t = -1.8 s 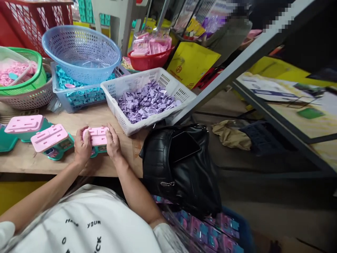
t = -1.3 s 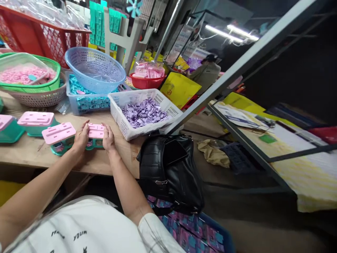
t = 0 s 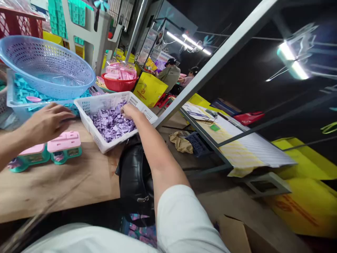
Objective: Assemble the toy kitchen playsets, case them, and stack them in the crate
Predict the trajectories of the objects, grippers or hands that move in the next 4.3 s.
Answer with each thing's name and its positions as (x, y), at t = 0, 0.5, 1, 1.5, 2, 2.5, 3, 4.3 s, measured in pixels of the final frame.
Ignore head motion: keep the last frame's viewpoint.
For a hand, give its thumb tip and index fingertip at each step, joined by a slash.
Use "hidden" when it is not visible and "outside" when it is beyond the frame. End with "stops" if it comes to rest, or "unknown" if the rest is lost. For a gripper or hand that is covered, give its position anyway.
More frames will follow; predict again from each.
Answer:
left hand: (71, 123)/(75, 120) (118, 124)/(121, 124) (121, 114)/(119, 111) (118, 99)/(119, 103) (120, 110)/(117, 110) (120, 109)/(119, 110) (126, 100)/(120, 100) (65, 147)/(71, 146)

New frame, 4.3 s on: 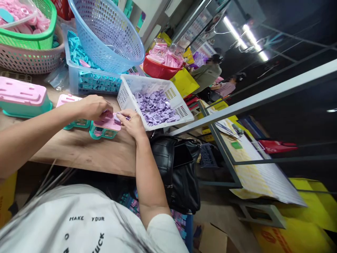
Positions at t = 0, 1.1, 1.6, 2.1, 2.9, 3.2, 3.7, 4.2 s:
small purple plastic piece: hidden hidden (86, 95) (84, 101) (89, 102) (89, 102) (88, 104) hidden
left hand: (107, 115)/(110, 117) (111, 122)/(109, 122) (77, 102)/(79, 103) (79, 97)/(78, 102) (81, 96)/(84, 97) (84, 100)/(83, 100) (77, 89)/(75, 96) (19, 64)/(36, 90)
right hand: (117, 115)/(115, 117) (129, 114)/(122, 104) (81, 98)/(78, 91) (78, 102)/(79, 104) (83, 100)/(82, 98) (84, 99)/(83, 100) (80, 100)/(78, 96) (10, 89)/(15, 84)

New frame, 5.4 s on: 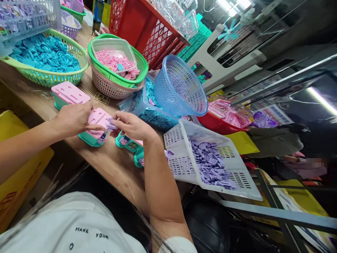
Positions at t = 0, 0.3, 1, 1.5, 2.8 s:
pink and teal toy playset: (98, 126) (106, 127) stops
pink and teal toy playset: (70, 96) (70, 96) (70, 96) (70, 96) (68, 106)
small purple plastic piece: (111, 124) (112, 115) (117, 115) (118, 118) hidden
left hand: (102, 128)/(89, 113) (105, 125)/(109, 117) (117, 114)/(113, 114) (122, 108)/(115, 108) (79, 116)/(57, 94)
right hand: (108, 119)/(113, 124) (113, 111)/(115, 116) (119, 113)/(117, 117) (118, 113)/(118, 111) (77, 108)/(72, 108)

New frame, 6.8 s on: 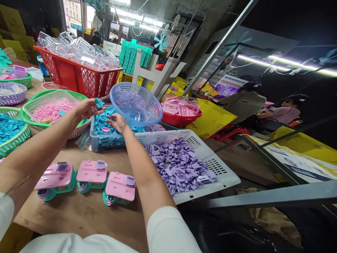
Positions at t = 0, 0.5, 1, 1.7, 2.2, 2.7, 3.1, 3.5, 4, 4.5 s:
small blue plastic piece: hidden hidden hidden (116, 123) (122, 174) (124, 174) (123, 175) (124, 176) (121, 177) hidden
small blue plastic piece: hidden hidden hidden (96, 109) hidden hidden hidden hidden hidden (81, 194)
right hand: (112, 115)/(107, 118) (106, 127)/(108, 124) (108, 127)/(107, 126) (119, 126)/(120, 132) (125, 172)/(122, 173) (126, 172)/(122, 169) (125, 172)/(123, 171) (126, 173)/(125, 174) (122, 176)/(121, 178) (108, 184)/(112, 160)

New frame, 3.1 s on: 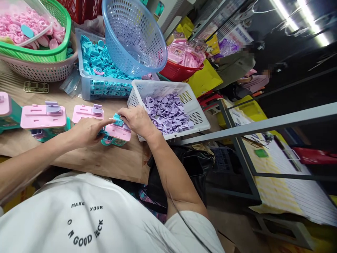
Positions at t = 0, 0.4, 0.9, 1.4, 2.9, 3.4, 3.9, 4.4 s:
small blue plastic piece: (118, 120) (119, 121) (117, 121) hidden (119, 127) stops
small blue plastic piece: hidden hidden hidden (114, 113) (82, 107) (83, 108) (82, 110) hidden
small blue plastic piece: hidden hidden hidden (91, 137) (84, 138) (86, 137) (75, 139) (28, 121)
small blue plastic piece: hidden hidden hidden (79, 133) hidden hidden hidden (6, 140)
left hand: (101, 133)/(113, 121) (101, 134)/(111, 124) (102, 134)/(114, 123) (94, 136)/(98, 125) (79, 140)/(84, 125) (80, 139)/(84, 125) (76, 140)/(79, 129) (20, 129)/(34, 124)
right hand: (120, 116)/(118, 116) (122, 116)/(120, 119) (118, 119)/(117, 122) (110, 119)/(110, 99) (84, 112)/(77, 107) (83, 112)/(81, 108) (84, 114)/(80, 103) (21, 123)/(23, 110)

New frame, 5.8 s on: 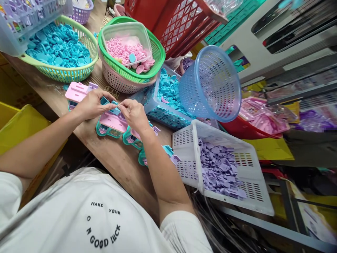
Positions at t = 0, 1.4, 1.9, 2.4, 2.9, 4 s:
small blue plastic piece: (115, 109) (108, 112) stops
small blue plastic piece: (104, 101) (63, 125) (75, 90) (78, 83) (77, 85) hidden
left hand: (118, 108)/(116, 103) (46, 98)/(82, 112) (75, 82)/(77, 89) (75, 76)/(78, 87) (74, 74)/(80, 87) unknown
right hand: (117, 106)/(116, 110) (68, 126)/(66, 125) (75, 84)/(84, 91) (78, 81)/(86, 87) (78, 83)/(83, 89) unknown

